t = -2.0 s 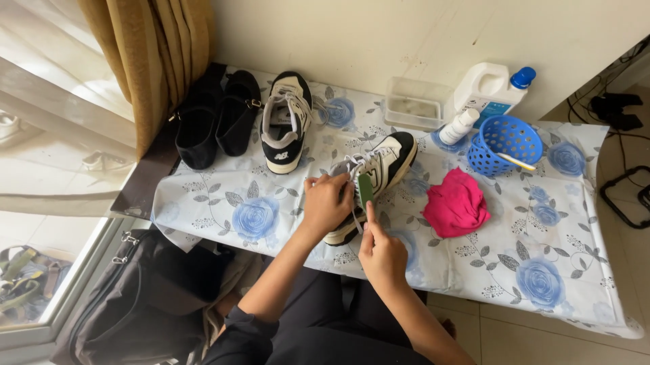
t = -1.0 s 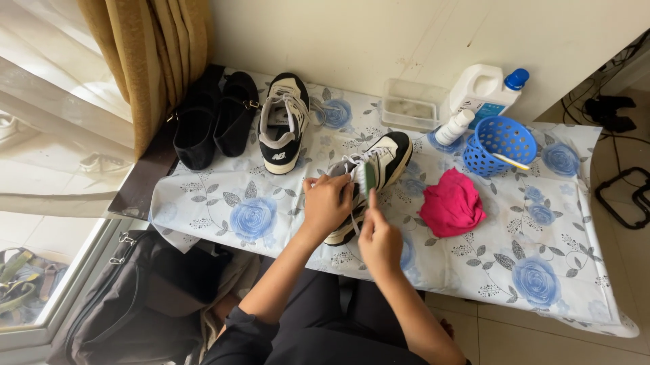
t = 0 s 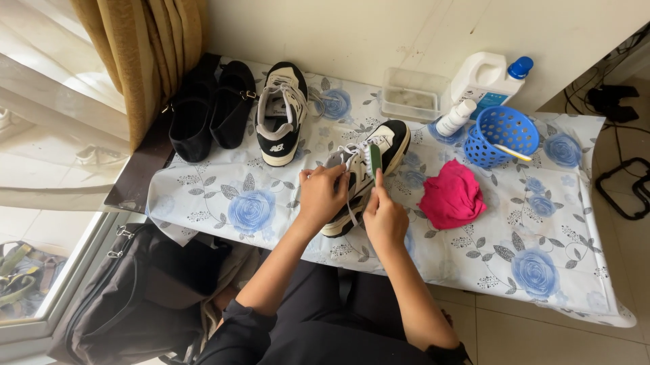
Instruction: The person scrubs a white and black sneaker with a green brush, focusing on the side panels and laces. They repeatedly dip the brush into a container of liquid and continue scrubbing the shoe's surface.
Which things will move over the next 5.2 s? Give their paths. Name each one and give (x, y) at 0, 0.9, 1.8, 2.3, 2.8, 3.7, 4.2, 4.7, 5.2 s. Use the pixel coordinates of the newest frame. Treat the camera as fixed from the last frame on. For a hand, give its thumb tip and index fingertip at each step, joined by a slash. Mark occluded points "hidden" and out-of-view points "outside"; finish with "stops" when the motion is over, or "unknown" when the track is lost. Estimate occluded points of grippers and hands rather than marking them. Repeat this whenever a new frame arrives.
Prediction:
white and black sneaker: (369, 172) (366, 172) (362, 160) (362, 161) (363, 156) (357, 158) stops
green scrub brush: (376, 164) (389, 164) (417, 95) (411, 124) (371, 170) (368, 188) (368, 194) (367, 183) (366, 152)
right hand: (377, 193)/(380, 171) (396, 187)/(396, 171) (424, 101)/(424, 96) (416, 147)/(419, 130) (374, 202)/(374, 180) (373, 219)/(374, 198) (373, 225)/(369, 202) (374, 214)/(370, 191) (373, 177)/(370, 158)

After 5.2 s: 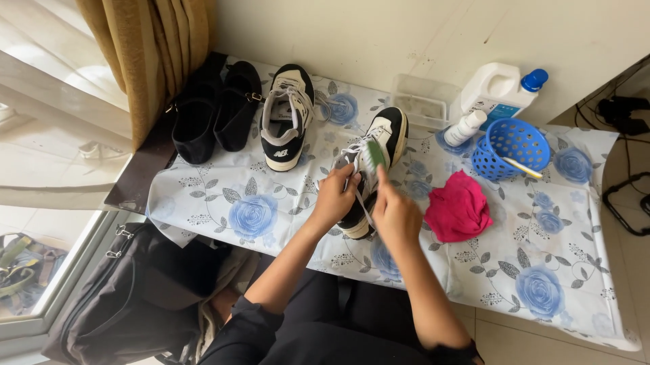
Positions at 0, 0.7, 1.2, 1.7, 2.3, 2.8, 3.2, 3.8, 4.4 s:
green scrub brush: (377, 160) (385, 179) (384, 195) (384, 191) (382, 173) (372, 200) (371, 201) (376, 168) (392, 123)
left hand: (358, 175)/(356, 165) (362, 180)/(353, 168) (363, 181)/(355, 169) (362, 179)/(356, 168) (351, 171)/(353, 165) (354, 173)/(356, 166) (353, 170)/(352, 158) (363, 172)/(353, 160) (379, 189)/(364, 159)
right hand: (383, 186)/(381, 167) (388, 209)/(389, 187) (384, 224)/(387, 204) (385, 218)/(387, 200) (383, 203)/(383, 180) (375, 239)/(377, 207) (376, 236)/(374, 208) (380, 198)/(380, 173) (396, 146)/(396, 128)

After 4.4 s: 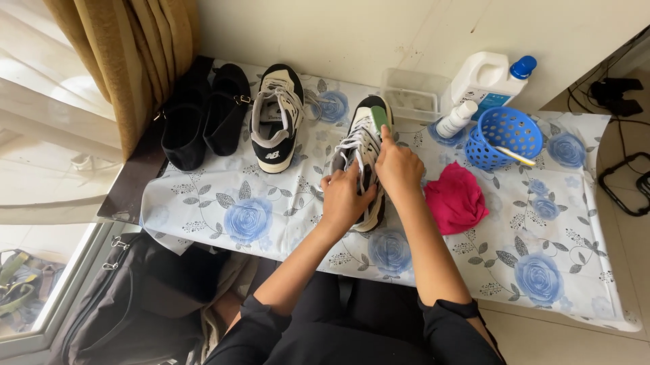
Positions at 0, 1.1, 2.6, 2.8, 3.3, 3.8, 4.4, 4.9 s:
green scrub brush: (381, 123) (379, 157) (402, 189) (403, 189) (399, 189) (388, 198) (367, 206) (369, 192)
left hand: (372, 190)/(355, 161) (366, 186)/(347, 166) (367, 188)/(364, 165) (365, 184)/(363, 181) (329, 165)/(325, 158) (363, 208)/(359, 198) (356, 192)/(352, 189) (359, 197)/(356, 194)
right hand: (386, 146)/(385, 128) (386, 187)/(383, 162) (409, 211)/(411, 191) (409, 210)/(411, 191) (405, 211)/(406, 192) (393, 223)/(394, 203) (370, 236)/(373, 212) (371, 225)/(376, 201)

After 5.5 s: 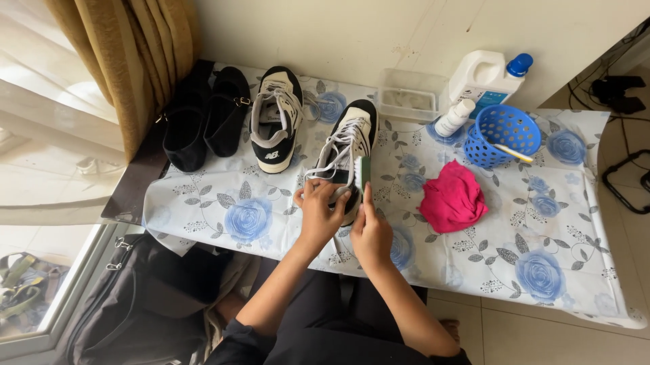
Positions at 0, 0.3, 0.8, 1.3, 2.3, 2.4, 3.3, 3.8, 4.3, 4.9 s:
white and black sneaker: (346, 159) (346, 161) (351, 166) (354, 162) (364, 159) stops
green scrub brush: (364, 176) (361, 194) (414, 95) (420, 94) (401, 177) (391, 182) (381, 178) (374, 162) (371, 159) (369, 208)
left hand: (349, 193)/(346, 190) (349, 195)/(346, 192) (365, 200)/(354, 198) (362, 199)/(354, 196) (357, 197)/(356, 195) (356, 196)/(354, 195) (357, 197)/(355, 194) (358, 198)/(354, 194) (360, 199)/(355, 194) (358, 200)/(359, 197)
right hand: (364, 208)/(368, 183) (364, 227)/(368, 202) (418, 105)/(419, 96) (423, 106)/(424, 99) (404, 207)/(404, 187) (398, 208)/(397, 188) (386, 208)/(386, 184) (376, 191)/(376, 170) (374, 191)/(373, 167) (374, 244)/(371, 215)

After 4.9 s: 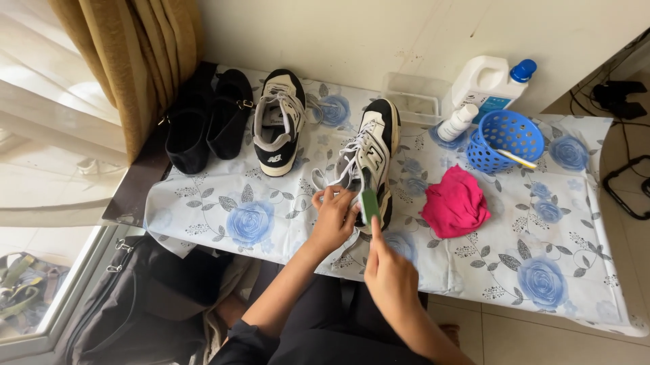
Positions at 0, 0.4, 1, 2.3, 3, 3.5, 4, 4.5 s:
green scrub brush: (371, 210) (375, 160) (375, 181) (390, 168) (391, 171) (386, 170) (383, 206) (384, 205)
right hand: (375, 246)/(373, 217) (381, 191)/(379, 168) (385, 211)/(378, 190) (393, 195)/(393, 172) (395, 193)/(396, 176) (385, 199)/(388, 176) (385, 244)/(387, 215) (387, 239)/(386, 214)

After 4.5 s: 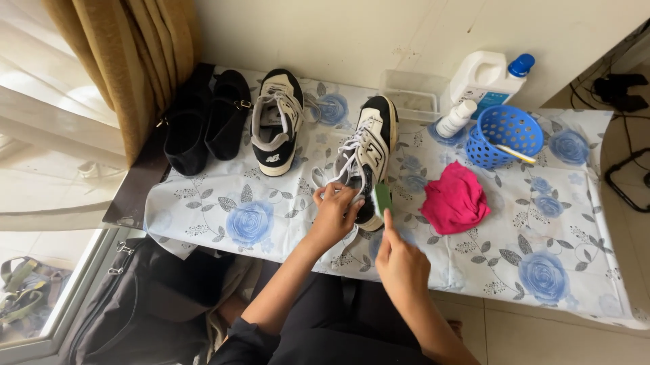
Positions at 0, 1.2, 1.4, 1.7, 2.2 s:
green scrub brush: (383, 204) (379, 210) (382, 173) (375, 205) (373, 212)
right hand: (387, 237)/(385, 212) (383, 245)/(380, 219) (387, 205)/(387, 180) (378, 239)/(377, 211) (381, 253)/(379, 221)

